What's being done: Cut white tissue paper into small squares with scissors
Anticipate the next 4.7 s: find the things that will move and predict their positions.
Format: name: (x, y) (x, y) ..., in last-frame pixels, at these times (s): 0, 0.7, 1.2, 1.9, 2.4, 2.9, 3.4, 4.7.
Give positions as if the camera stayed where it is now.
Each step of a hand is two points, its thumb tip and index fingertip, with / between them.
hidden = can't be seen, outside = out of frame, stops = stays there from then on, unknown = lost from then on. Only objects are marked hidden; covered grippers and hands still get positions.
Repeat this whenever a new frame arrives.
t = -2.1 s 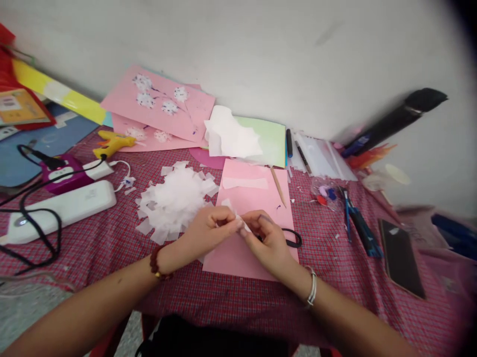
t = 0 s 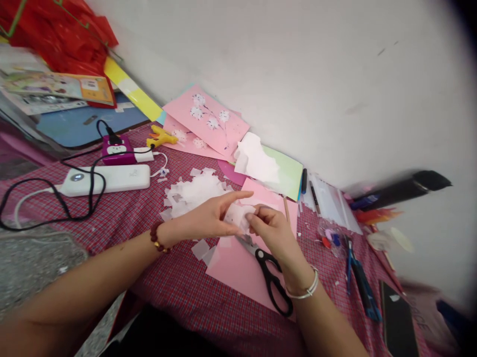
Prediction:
black-handled scissors: (262, 257) (262, 257) (262, 257) (262, 257) (262, 257) (263, 259) (271, 268) (234, 217)
layered white tissue strip: (240, 216) (234, 232) (233, 233) (250, 224) (238, 230) (167, 199) (183, 209) (197, 211)
left hand: (243, 233)/(253, 196) (235, 233)/(255, 204) (238, 237)/(254, 210) (255, 232)/(246, 243) (243, 235)/(238, 245) (177, 200)/(179, 200) (192, 209)/(198, 202) (205, 213)/(201, 222)
right hand: (246, 214)/(251, 227) (242, 224)/(239, 231) (235, 226)/(239, 238) (259, 208)/(262, 221) (272, 240)/(270, 241) (281, 279)/(271, 256) (291, 284)/(268, 266) (251, 234)/(228, 230)

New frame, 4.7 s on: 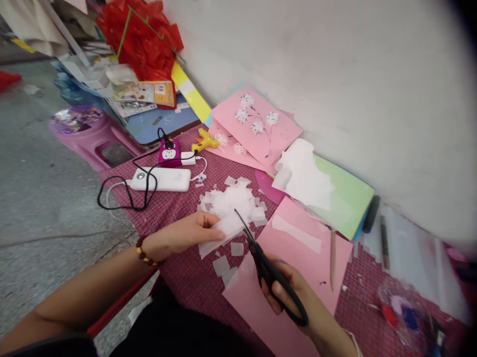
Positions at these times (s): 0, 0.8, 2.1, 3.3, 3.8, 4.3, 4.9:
black-handled scissors: (258, 254) (253, 260) (251, 265) (318, 321) stops
layered white tissue strip: (222, 231) (222, 234) (222, 236) (229, 278) (267, 232) (252, 237) (252, 238)
left hand: (229, 238)/(224, 243) (237, 234)/(227, 241) (229, 236)/(221, 242) (228, 283)/(220, 274) (233, 194)/(232, 197) (238, 237)/(238, 242) (242, 225)/(246, 220)
right hand: (274, 284)/(251, 257) (268, 293)/(250, 280) (249, 292)/(243, 262) (231, 285)/(234, 290) (269, 233)/(273, 245) (254, 246)/(252, 239) (256, 242)/(258, 248)

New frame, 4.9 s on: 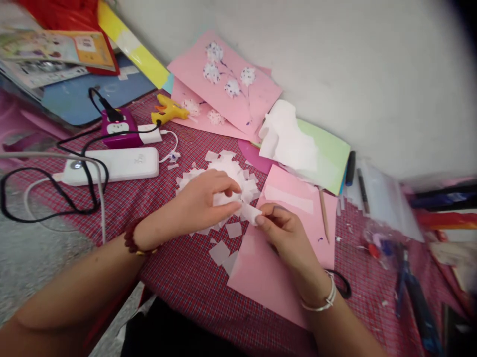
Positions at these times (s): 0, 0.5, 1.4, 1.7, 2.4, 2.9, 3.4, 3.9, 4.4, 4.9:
white tissue strip: (289, 200) (289, 200) (289, 200) (289, 200) (289, 200) (289, 200) (289, 200) (289, 200) (289, 200) (285, 187)
left hand: (236, 201)/(240, 195) (221, 198)/(218, 205) (241, 205)/(243, 211) (242, 213)/(248, 220) (214, 175)/(217, 178) (213, 164)/(213, 162) (222, 163)/(219, 172) (199, 149)/(179, 158) (209, 156)/(209, 153) (212, 161)/(212, 164)
right hand: (255, 216)/(258, 223) (263, 214)/(265, 221) (263, 209)/(256, 220) (264, 211)/(255, 223) (251, 280)/(240, 269) (240, 252)/(227, 247) (240, 247)/(228, 242) (242, 243)/(228, 239) (275, 227)/(265, 214) (279, 193)/(276, 196)

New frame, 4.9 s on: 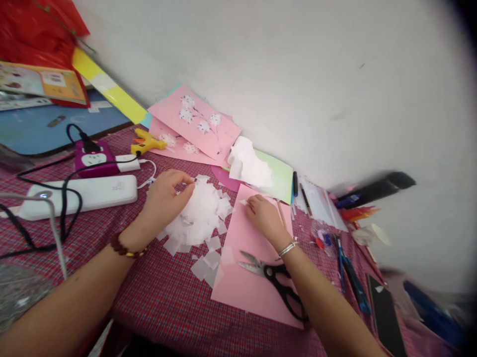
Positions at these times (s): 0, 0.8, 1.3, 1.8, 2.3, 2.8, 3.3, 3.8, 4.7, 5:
black-handled scissors: (270, 272) (270, 279) (267, 268) (291, 241) (241, 229) (237, 228) (244, 220) (239, 225) (242, 218) (243, 219)
white tissue strip: (252, 202) (236, 194) (222, 196) (220, 196) (203, 191) (211, 202) (208, 191) (209, 193) (214, 197) (211, 186)
left hand: (192, 184)/(192, 187) (246, 211)/(245, 201) (230, 199)/(230, 195) (219, 214)/(229, 201) (199, 208)/(217, 193) (204, 218)/(225, 206) (204, 200)/(215, 176) (209, 193)/(216, 168) (210, 202)/(211, 200) (210, 192)/(205, 196)
right hand: (248, 207)/(246, 210) (278, 276)/(269, 257) (291, 294)/(275, 271) (289, 273)/(277, 242) (252, 245)/(235, 229) (247, 244)/(232, 230) (248, 232)/(235, 224) (256, 240)/(232, 228) (249, 230)/(236, 224) (258, 236)/(236, 222)

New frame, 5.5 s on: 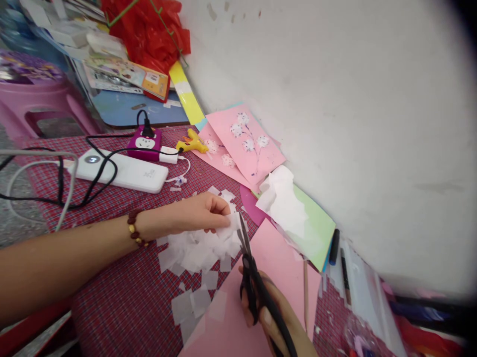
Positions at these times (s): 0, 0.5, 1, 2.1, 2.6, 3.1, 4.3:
black-handled scissors: (250, 268) (251, 268) (252, 266) (254, 271) (264, 280) (303, 326) outside
white tissue strip: (230, 224) (230, 223) (233, 205) (226, 210) (212, 179) hidden hidden
large white tissue sheet: (285, 200) (285, 200) (285, 200) (285, 200) (285, 200) (285, 200) (299, 206)
left hand: (229, 225)/(220, 229) (229, 229)/(218, 234) (230, 212)/(218, 219) (226, 210)/(215, 222) (215, 171)/(210, 185) (207, 176)/(199, 173) (288, 200)/(292, 202)
right hand: (264, 309)/(239, 270) (257, 293)/(239, 271) (268, 308)/(241, 269) (281, 322)/(246, 274) (304, 314)/(245, 277) outside/(304, 334) (299, 320)/(294, 296)

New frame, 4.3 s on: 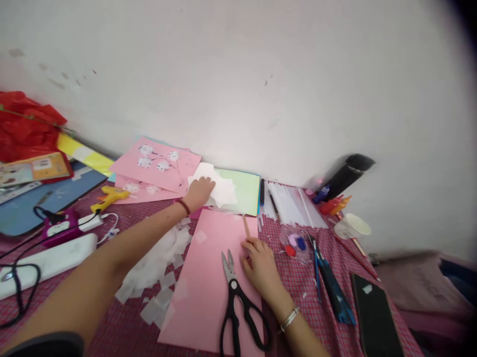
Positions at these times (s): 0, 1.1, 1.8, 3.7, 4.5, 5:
large white tissue sheet: (218, 187) (235, 180) (236, 178) (213, 196) stops
thin white tissue sheet: hidden hidden hidden hidden (225, 316) (216, 299)
small bunch of tissue squares: (157, 308) (157, 308) (157, 308) (157, 308) (157, 308) (166, 285)
left hand: (207, 189)/(214, 187) (251, 201)/(251, 197) (244, 204)/(255, 196) (154, 348)/(160, 348) (195, 303)/(195, 302) (156, 321)/(176, 300)
right hand: (247, 257)/(239, 246) (262, 252)/(253, 242) (268, 245)/(263, 238) unknown

